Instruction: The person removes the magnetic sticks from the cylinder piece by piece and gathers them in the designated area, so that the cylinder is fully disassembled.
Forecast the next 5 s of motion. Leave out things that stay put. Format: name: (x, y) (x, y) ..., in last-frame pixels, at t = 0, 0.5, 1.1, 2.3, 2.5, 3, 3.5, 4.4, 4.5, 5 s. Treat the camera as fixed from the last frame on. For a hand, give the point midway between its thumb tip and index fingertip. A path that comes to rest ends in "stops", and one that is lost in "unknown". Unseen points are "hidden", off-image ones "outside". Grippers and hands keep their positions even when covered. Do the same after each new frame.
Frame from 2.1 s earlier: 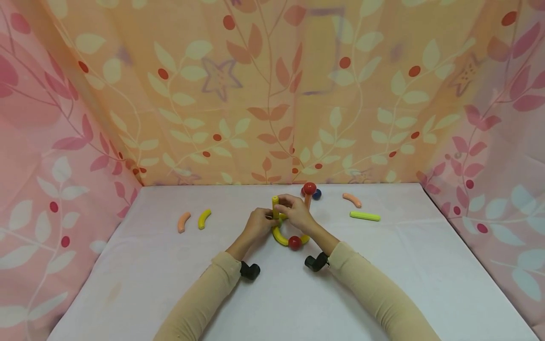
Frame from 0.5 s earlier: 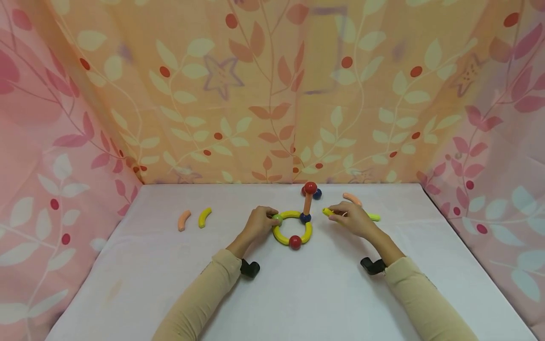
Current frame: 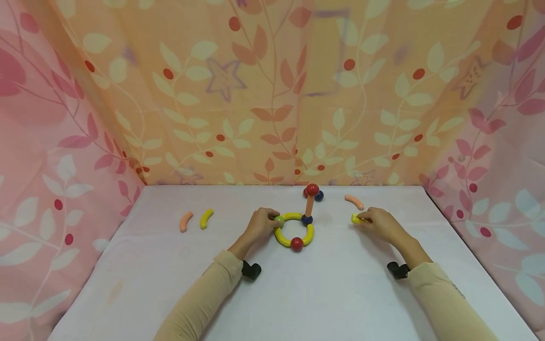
straight yellow magnetic stick: (362, 222) (367, 228) (367, 229) (377, 226) stops
red magnetic ball: (313, 189) (313, 189) (313, 189) (313, 189) (311, 190) (311, 190) (310, 190) (318, 175) (319, 175) (328, 188)
left hand: (280, 221) (280, 221) (280, 221) (301, 202) (307, 200) stops
right hand: (357, 224) (364, 231) (363, 229) (314, 185) (309, 186) (306, 190) (307, 190) (315, 172) (316, 173) (325, 186)

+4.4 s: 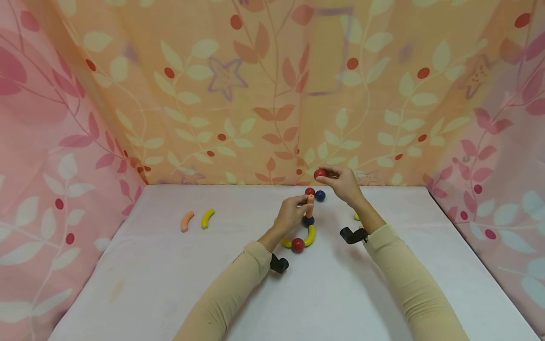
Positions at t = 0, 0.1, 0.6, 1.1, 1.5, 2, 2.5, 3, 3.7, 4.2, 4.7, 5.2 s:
red magnetic ball: (320, 175) (321, 175) (330, 189) (329, 195) (323, 195) stops
red magnetic ball: (310, 192) (310, 192) (310, 192) (308, 192) (303, 192) (281, 200) stops
left hand: (311, 201) (311, 201) (312, 202) (313, 202) (313, 202) (313, 202) (314, 202) (313, 203) (310, 211) (308, 219) stops
right hand: (317, 172) (318, 173) (327, 186) (325, 194) (320, 193) (320, 193) (322, 191) (323, 186) (313, 197) (310, 202) stops

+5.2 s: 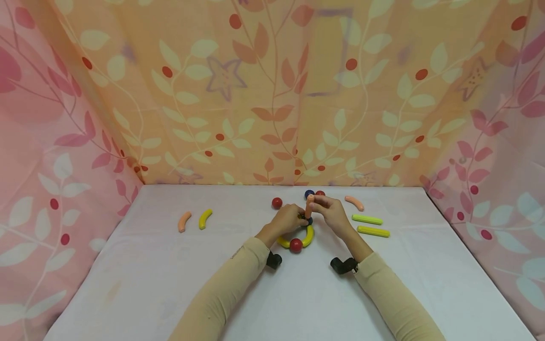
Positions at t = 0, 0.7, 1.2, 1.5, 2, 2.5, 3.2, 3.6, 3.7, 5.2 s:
straight peach magnetic stick: (309, 207) (314, 209) (334, 218) (347, 226) (369, 239) (374, 247) hidden hidden hidden (382, 247)
left hand: (307, 221) (307, 221) (307, 220) (306, 221) (307, 221) (307, 221) (306, 220) (294, 215) (291, 214) (280, 222)
right hand: (308, 201) (312, 200) (327, 211) (340, 225) (358, 238) (367, 249) (364, 241) (348, 231) (344, 228) (297, 218)

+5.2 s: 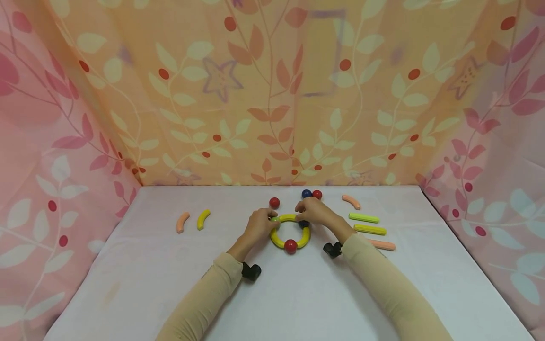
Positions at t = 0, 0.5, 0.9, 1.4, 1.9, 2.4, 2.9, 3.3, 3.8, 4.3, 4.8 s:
left hand: (278, 221) (278, 221) (278, 221) (278, 222) (277, 223) (276, 225) (275, 228) (277, 221) (289, 212) (292, 217) (291, 218)
right hand: (294, 217) (281, 219) (281, 220) (285, 213) (287, 213) (295, 217) (294, 225) stops

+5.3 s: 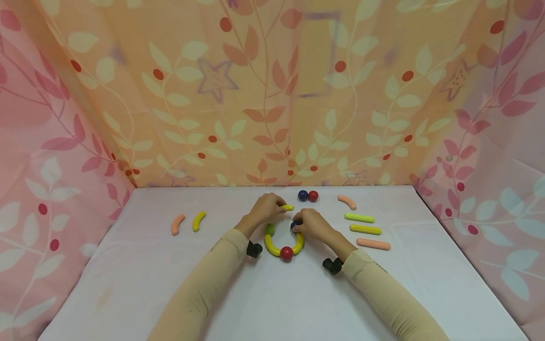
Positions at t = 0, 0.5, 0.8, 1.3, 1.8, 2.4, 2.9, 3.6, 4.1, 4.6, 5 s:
curved yellow magnetic stick: (285, 207) (272, 202) (253, 204) (227, 210) (211, 217) (210, 218) (208, 220) stops
curved yellow magnetic stick: (270, 246) (270, 246) (270, 246) (270, 246) (270, 246) (270, 246) (270, 246) (270, 246) (272, 249) (283, 263) (288, 266)
green magnetic ball: (270, 229) (270, 229) (270, 229) (270, 229) (270, 229) (270, 229) (270, 229) (270, 229) (269, 231) (268, 250) (270, 258)
blue magnetic ball: (296, 224) (296, 226) (296, 225) (296, 225) (296, 225) (296, 225) (296, 226) (296, 225) (295, 225) (286, 228) (280, 230)
red magnetic ball: (286, 254) (286, 254) (286, 254) (286, 254) (286, 254) (286, 254) (286, 254) (286, 254) (289, 253) (300, 256) (302, 253)
left hand: (285, 210) (273, 205) (254, 205) (226, 210) (208, 219) (201, 224) (229, 216) (271, 229) (272, 234) (272, 252) (272, 260)
right hand: (291, 228) (292, 228) (292, 228) (292, 228) (292, 228) (293, 227) (293, 227) (291, 228) (291, 227) (282, 231) (276, 233)

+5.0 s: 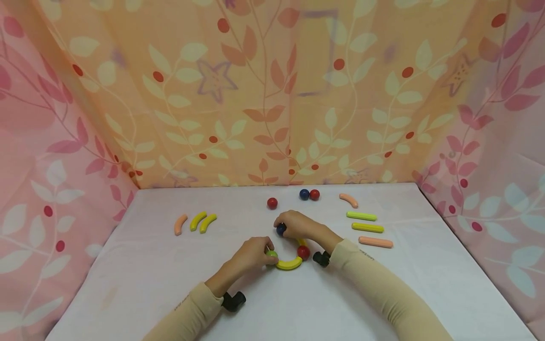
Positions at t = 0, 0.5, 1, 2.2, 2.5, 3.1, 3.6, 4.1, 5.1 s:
blue magnetic ball: (281, 229) (282, 230) (282, 230) (276, 219) (271, 218) (258, 205) (254, 200) stops
left hand: (274, 259) (272, 247) (279, 230) (280, 221) (275, 218) (262, 206) (256, 199) stops
right hand: (277, 233) (283, 226) (290, 233) (292, 237) stops

